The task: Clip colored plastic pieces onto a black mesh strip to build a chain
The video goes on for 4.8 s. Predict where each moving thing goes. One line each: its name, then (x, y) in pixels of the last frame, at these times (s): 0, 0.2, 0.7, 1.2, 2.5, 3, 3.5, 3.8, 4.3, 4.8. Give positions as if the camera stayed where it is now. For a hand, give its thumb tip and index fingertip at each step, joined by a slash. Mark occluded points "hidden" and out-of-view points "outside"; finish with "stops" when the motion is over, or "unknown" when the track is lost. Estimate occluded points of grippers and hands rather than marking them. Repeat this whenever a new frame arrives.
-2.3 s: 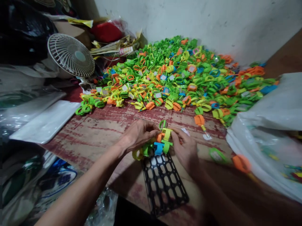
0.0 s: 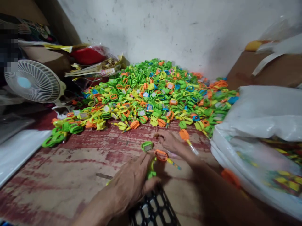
green plastic toy watch: (148, 146) (145, 146) (172, 153) (207, 183) outside outside outside outside (180, 181) (165, 177)
left hand: (154, 178)/(158, 154) (155, 178)/(159, 153) (162, 178)/(156, 147) (206, 175)/(195, 173) (197, 211)/(197, 222) (205, 215)/outside outside outside (164, 184)/(156, 145) (154, 183)/(155, 164)
right hand: (159, 138)/(153, 139) (147, 148)/(150, 148) (176, 158)/(174, 161) (235, 177)/(222, 178) (217, 219)/(203, 208) (209, 214)/(208, 213) (209, 222)/(205, 224) outside (172, 185)/(172, 189) (162, 179)/(157, 181)

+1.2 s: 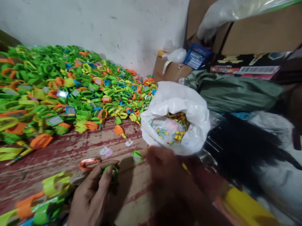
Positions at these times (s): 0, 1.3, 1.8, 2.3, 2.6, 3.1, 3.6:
green plastic toy watch: (111, 175) outside (102, 223) outside outside (98, 185) (75, 195)
left hand: (115, 167)/(116, 167) (110, 206)/(112, 216) (117, 203)/(118, 216) (123, 209)/(119, 223) (115, 223)/outside (40, 220)/(42, 167) (56, 215)/(60, 189)
right hand: (143, 153)/(139, 158) (118, 202)/(116, 198) (120, 200)/(121, 199) (123, 206)/(122, 209) (119, 218)/(115, 221) (99, 193)/(101, 196) (84, 195)/(77, 203)

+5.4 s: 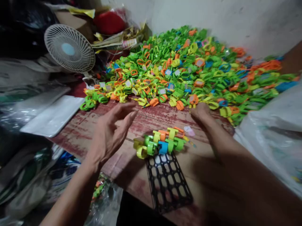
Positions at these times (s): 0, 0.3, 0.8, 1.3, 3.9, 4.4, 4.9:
black plastic mesh strip: (168, 180) (168, 180) (166, 190) (169, 185) hidden hidden hidden
orange plastic toy watch: (193, 100) (205, 111) (188, 181) (159, 172) hidden hidden hidden
left hand: (136, 114)/(137, 108) (140, 164)/(140, 154) (152, 166)/(152, 155) (152, 168)/(151, 159) (150, 102)/(151, 97) (145, 124)/(148, 121) (140, 128)/(147, 121)
right hand: (190, 111)/(190, 110) (192, 124)/(194, 124) (171, 176)/(174, 183) (157, 170)/(155, 172) (199, 99)/(201, 99) (201, 128)/(194, 126) (213, 97)/(211, 91)

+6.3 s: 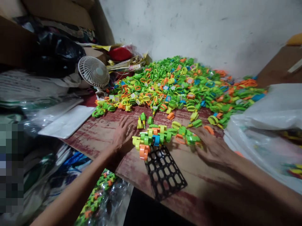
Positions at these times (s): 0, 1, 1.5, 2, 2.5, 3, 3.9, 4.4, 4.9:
black plastic mesh strip: (164, 170) (164, 170) (164, 170) (164, 170) (160, 178) (159, 179) (162, 173) (163, 175) (165, 172)
green plastic toy watch: (193, 139) (144, 169) (182, 161) (187, 158) (156, 155) (149, 150) (153, 151) stops
green plastic toy watch: hidden (190, 136) (190, 136) (190, 136) (190, 136) (190, 136) (190, 136) (190, 136) (202, 139)
left hand: (135, 130)/(134, 122) (146, 146)/(144, 131) (134, 152)/(135, 148) (148, 163)/(149, 161) (147, 162)/(151, 161) (147, 162)/(151, 163) (150, 162)/(148, 159) (149, 160)/(148, 161) (148, 160)/(146, 161)
right hand: (199, 145)/(190, 130) (150, 167)/(148, 167) (190, 169)/(189, 169) (190, 169)/(185, 169) (157, 159)/(154, 162) (156, 158)/(153, 162) (153, 160)/(149, 159) (194, 143)/(195, 145) (188, 150)/(189, 153)

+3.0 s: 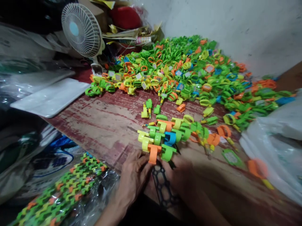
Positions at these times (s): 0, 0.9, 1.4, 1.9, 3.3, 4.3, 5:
black plastic mesh strip: (164, 179) (168, 173) (169, 176) (170, 171) (166, 180) (188, 183) (188, 183)
green plastic toy watch: (168, 153) (167, 151) (174, 153) (174, 153) (174, 153) hidden hidden
green plastic toy watch: (204, 134) (204, 134) (204, 134) (224, 140) (175, 154) (170, 151) hidden
left hand: (154, 160)/(157, 161) (158, 162)/(153, 155) (156, 159)/(152, 157) (154, 158)/(150, 157) (157, 164)/(152, 160) (181, 147)/(178, 137) (183, 146)/(186, 125)
right hand: (166, 156)/(160, 161) (159, 157)/(154, 156) (209, 143)/(208, 145) (204, 152)/(203, 154) (170, 157)/(165, 157) (170, 157)/(164, 153) (219, 133)/(211, 134)

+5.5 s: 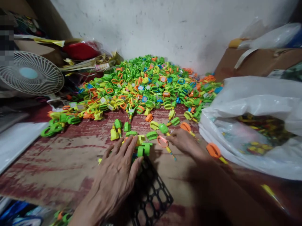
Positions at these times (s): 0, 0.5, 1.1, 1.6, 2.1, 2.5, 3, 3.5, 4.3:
green plastic toy watch: (164, 129) (159, 142) (151, 161) (147, 159) hidden hidden hidden hidden hidden
left hand: (138, 157)/(136, 139) (135, 156)/(134, 139) (150, 164)/(139, 139) (145, 160)/(142, 140) (144, 159)/(149, 142) (147, 156)/(148, 137) (145, 159)/(148, 141) (147, 159)/(148, 140) (148, 158)/(149, 141)

